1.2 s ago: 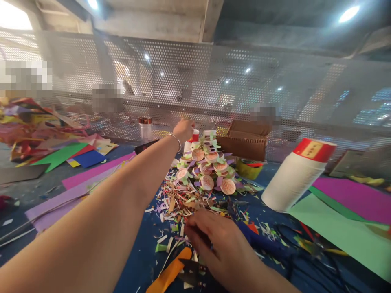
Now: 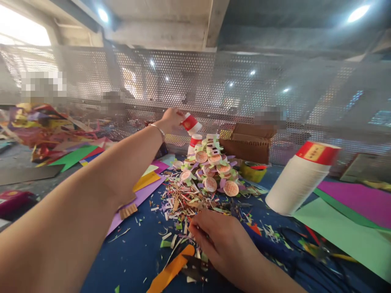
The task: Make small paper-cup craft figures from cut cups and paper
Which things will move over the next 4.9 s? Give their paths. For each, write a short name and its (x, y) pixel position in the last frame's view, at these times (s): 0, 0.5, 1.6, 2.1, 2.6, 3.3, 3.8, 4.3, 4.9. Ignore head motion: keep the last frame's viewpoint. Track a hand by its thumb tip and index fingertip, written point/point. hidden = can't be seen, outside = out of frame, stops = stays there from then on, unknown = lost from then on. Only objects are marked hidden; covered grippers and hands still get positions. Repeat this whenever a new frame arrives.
red and white paper cup: (191, 123) (179, 193) (144, 169) (164, 180) (192, 228) (178, 192) (176, 190) (178, 194) (170, 192)
red and white paper cup: (195, 128) (183, 211) (160, 221) (152, 239) stops
dark scissors: (199, 269) (199, 269) (199, 269) (199, 269) (199, 269) (210, 257) (193, 251) (192, 237) (184, 236)
left hand: (190, 116)/(186, 115) (167, 180)/(165, 181) (135, 167)/(133, 169) (145, 184)/(148, 175) (172, 238)/(183, 229) (157, 195)/(162, 186) (166, 209)/(167, 186) (170, 215)/(166, 186) (170, 221)/(150, 196)
right hand: (193, 226)/(195, 238) (207, 207)/(206, 206) (195, 218)/(194, 222) (193, 218)/(189, 216) unknown

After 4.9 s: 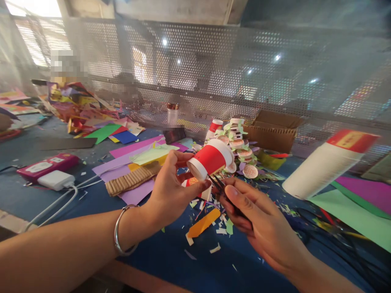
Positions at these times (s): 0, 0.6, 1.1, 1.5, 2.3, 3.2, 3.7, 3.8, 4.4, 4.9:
red and white paper cup: (210, 160) (213, 165) (217, 169) (217, 166) (222, 165) (225, 164) (224, 167) (224, 167) (217, 163) (221, 166)
dark scissors: (225, 194) (225, 198) (228, 199) (229, 199) (223, 193) (221, 191) (220, 194) (219, 193) (217, 188) (219, 190)
left hand: (213, 181)/(192, 162) (202, 186)/(202, 165) (214, 185)/(202, 168) (217, 183)/(197, 169) (217, 186)/(202, 176) (214, 190)/(212, 178) (214, 191)/(208, 173) (215, 189)/(205, 169) (213, 180)/(198, 168) (214, 178)/(202, 169)
right hand: (223, 185)/(217, 194) (220, 188)/(222, 203) (222, 181)/(222, 204) (222, 180)/(224, 203) (224, 184)/(223, 202) (226, 188)/(224, 204) (222, 187)/(220, 203) (222, 186)/(218, 199) (221, 186)/(220, 206) (221, 187)/(216, 195)

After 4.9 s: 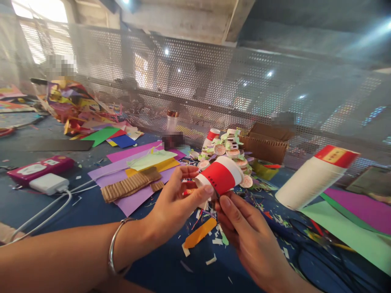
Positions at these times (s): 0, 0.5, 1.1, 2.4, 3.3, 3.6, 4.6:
left hand: (213, 188)/(201, 178) (218, 193)/(201, 184) (218, 197)/(204, 186) (219, 196)/(207, 178) (216, 205)/(211, 182) (220, 199)/(206, 178) (218, 200)/(204, 189)
right hand: (220, 198)/(215, 204) (223, 202)/(217, 214) (223, 203)/(211, 204) (223, 201)/(216, 211) (224, 201)/(222, 217) (226, 202)/(219, 210) (221, 204)/(210, 205)

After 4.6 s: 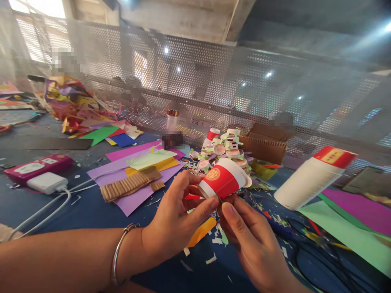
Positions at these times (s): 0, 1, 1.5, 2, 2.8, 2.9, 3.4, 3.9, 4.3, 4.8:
left hand: (219, 199)/(204, 189) (211, 196)/(208, 178) (219, 203)/(207, 190) (217, 193)/(203, 176) (216, 200)/(208, 183) (217, 199)/(206, 181) (216, 189)/(203, 182) (216, 195)/(203, 185) (213, 201)/(208, 188) (218, 193)/(202, 178)
right hand: (221, 204)/(210, 204) (222, 199)/(219, 217) (221, 202)/(218, 218) (221, 193)/(223, 216) (223, 197)/(222, 217) (224, 197)/(222, 217) (223, 192)/(220, 211) (221, 196)/(217, 208) (224, 201)/(217, 206) (225, 197)/(221, 214)

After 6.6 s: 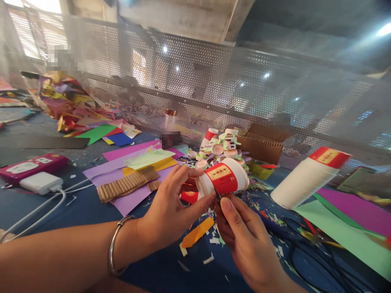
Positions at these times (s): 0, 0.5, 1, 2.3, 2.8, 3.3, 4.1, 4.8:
red and white paper cup: (222, 178) (224, 176) (223, 178) (217, 180) (218, 177) (204, 171) (185, 162) (185, 162)
dark scissors: (218, 200) (218, 198) (217, 201) (218, 200) (216, 198) (216, 196) (225, 191) (210, 194)
white round paper cup base: hidden hidden hidden hidden hidden (204, 189) (175, 177) hidden
left hand: (215, 198)/(205, 182) (216, 192)/(203, 176) (216, 198)/(204, 183) (216, 201)/(203, 190) (215, 201)/(201, 188) (213, 198)/(202, 186) (183, 174)/(187, 167) (187, 202)/(197, 183)
right hand: (221, 199)/(216, 213) (221, 197)/(215, 211) (220, 201)/(214, 212) (219, 196)/(221, 217) (218, 194)/(221, 217) (219, 191)/(221, 214) (228, 191)/(228, 198) (204, 195)/(206, 200)

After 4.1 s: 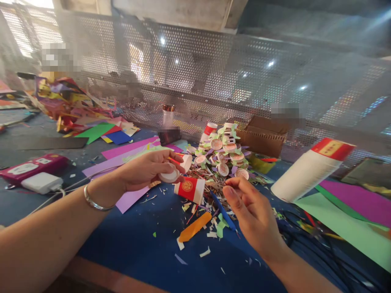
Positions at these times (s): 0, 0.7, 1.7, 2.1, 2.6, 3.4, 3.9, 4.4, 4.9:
red and white paper cup: (191, 189) (189, 189) (200, 174) (201, 174) (202, 164) (202, 162) (202, 163) (203, 168) (209, 173)
dark scissors: (221, 187) (207, 190) (225, 185) (227, 184) (205, 191) (206, 187) (207, 189) (209, 194) (215, 199)
white round paper cup base: (169, 174) hidden (162, 196) (162, 196) hidden hidden hidden hidden hidden
left hand: (179, 171)/(183, 164) (184, 198)/(195, 179) (197, 183)/(191, 166) (196, 173)/(191, 167) (198, 177)/(189, 166) (200, 181)/(186, 163) (198, 182)/(186, 163) (198, 185)/(194, 168) (206, 191)/(197, 174)
right hand: (223, 187)/(223, 194) (200, 192)/(203, 196) (214, 182)/(212, 186) (217, 181)/(218, 184) (211, 189)/(206, 198) (210, 188)/(207, 203) (210, 186)/(212, 206) (209, 188)/(207, 207) (213, 183)/(213, 207)

